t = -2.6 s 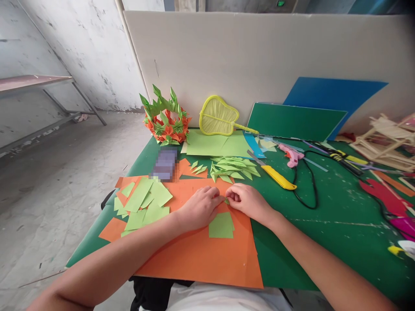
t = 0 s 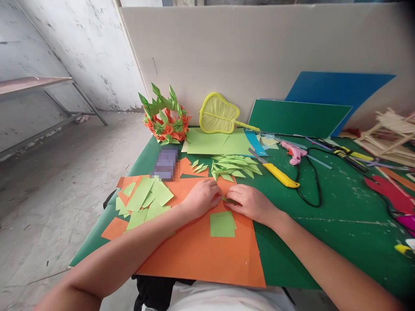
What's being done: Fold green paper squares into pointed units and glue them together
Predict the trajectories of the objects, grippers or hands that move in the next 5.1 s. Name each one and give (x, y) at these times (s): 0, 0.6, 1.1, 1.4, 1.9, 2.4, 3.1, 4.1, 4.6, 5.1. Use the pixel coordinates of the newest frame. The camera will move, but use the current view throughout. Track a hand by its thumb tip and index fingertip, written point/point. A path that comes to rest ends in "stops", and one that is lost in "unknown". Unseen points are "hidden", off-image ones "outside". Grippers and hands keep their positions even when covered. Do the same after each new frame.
left hand: (219, 196)/(220, 198) (216, 200)/(219, 201) (215, 200)/(213, 206) (216, 200)/(214, 206) (214, 200)/(215, 206) (216, 200)/(214, 205) (215, 200)/(210, 205) (222, 202)/(213, 206) (222, 200)/(221, 204) (224, 200)/(220, 203)
right hand: (227, 202)/(228, 204) (226, 202)/(222, 202) (226, 201)/(223, 202) (226, 201)/(222, 202) (226, 202)/(221, 203) (226, 203)/(221, 205) (226, 203)/(224, 207) (235, 199)/(232, 202) (227, 201)/(226, 205) (228, 201)/(228, 204)

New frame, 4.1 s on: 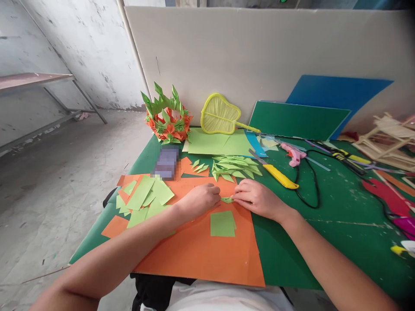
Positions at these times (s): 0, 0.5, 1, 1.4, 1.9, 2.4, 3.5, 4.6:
left hand: (223, 202)/(214, 206) (223, 199)/(222, 204) (225, 200)/(221, 203) (220, 199)/(221, 202) (221, 198)/(222, 200) (222, 197)/(220, 199) (225, 197)/(222, 202) (226, 195)/(220, 197)
right hand: (236, 199)/(232, 202) (228, 201)/(226, 204) (229, 201)/(229, 204) (228, 199)/(231, 203) (231, 197)/(230, 201) (230, 197)/(227, 197) (230, 192)/(231, 199) (232, 192)/(230, 196)

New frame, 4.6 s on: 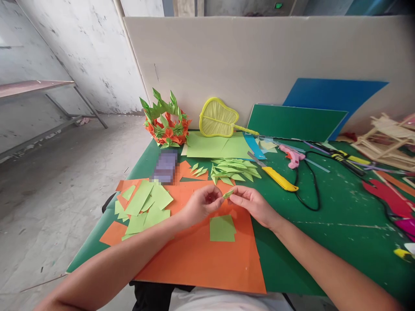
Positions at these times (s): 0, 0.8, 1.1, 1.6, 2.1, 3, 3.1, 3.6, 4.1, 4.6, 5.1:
small folded green paper unit: (228, 195) (227, 198) (229, 202) (228, 199) (227, 198) (227, 204) (228, 206) (196, 174) stops
green paper square: (222, 229) (222, 229) (222, 229) (222, 229) (222, 229) (222, 229) (222, 229) (222, 229) (222, 228) (225, 205) (213, 190)
green paper square: hidden hidden hidden hidden hidden hidden hidden hidden (223, 229) (216, 209) (220, 216)
left hand: (225, 199)/(219, 201) (226, 202)/(221, 205) (229, 205)/(223, 208) (227, 201)/(223, 203) (225, 200)/(224, 205) (227, 205)/(225, 209) (228, 207)/(227, 210) (196, 175)/(197, 179) (188, 183)/(198, 185) (219, 193)/(221, 191) (209, 184)/(210, 178)
right hand: (230, 196)/(229, 199) (231, 196)/(231, 201) (232, 197)/(232, 203) (232, 190)/(230, 199) (227, 197)/(228, 201) (228, 201)/(230, 205) (228, 203)/(229, 208) (224, 238)/(216, 217) (225, 230)/(217, 220) (229, 199)/(226, 194) (229, 206)/(220, 190)

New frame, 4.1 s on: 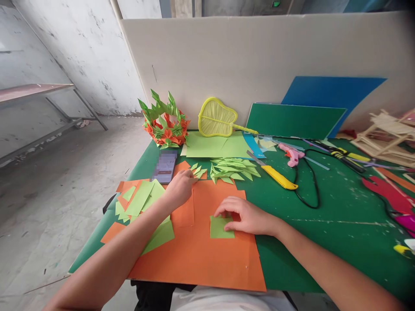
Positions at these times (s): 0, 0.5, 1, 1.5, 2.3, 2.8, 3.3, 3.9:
green paper square: (222, 227) (224, 205) (212, 190) (221, 195) (223, 201) stops
green paper square: (223, 228) (215, 209) (219, 215) (228, 226) stops
left hand: (188, 183)/(197, 185) (218, 192)/(221, 191) (208, 184)/(209, 178) (216, 192)/(212, 190) (223, 201)/(222, 202) (223, 202)/(220, 203) (220, 204)/(222, 210) (221, 205)/(221, 214)
right hand: (224, 230)/(217, 219) (228, 198)/(225, 193) (228, 205)/(219, 190) (227, 203)/(223, 199) (227, 197)/(225, 191) (226, 195)/(227, 198) (224, 195)/(226, 197) (228, 204)/(220, 204)

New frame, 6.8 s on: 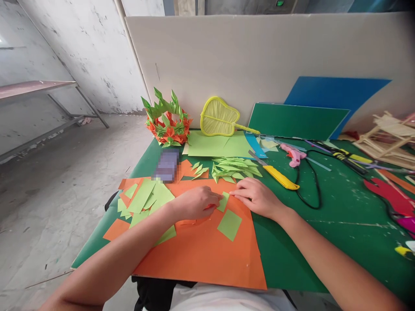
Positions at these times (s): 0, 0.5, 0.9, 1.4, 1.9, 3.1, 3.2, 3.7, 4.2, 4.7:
left hand: (212, 205)/(215, 212) (215, 202)/(217, 196) (221, 203)/(218, 197) (217, 202)/(223, 204) (218, 202)/(224, 200) (216, 204)/(223, 201) (216, 204)/(223, 202) (217, 203)/(222, 203) (215, 205)/(222, 209) (213, 205)/(221, 209)
right hand: (236, 195)/(230, 196) (227, 203)/(217, 198) (228, 201)/(226, 205) (227, 208)/(224, 208) (226, 206)/(225, 208) (227, 207)/(221, 207) (228, 207)/(222, 208) stops

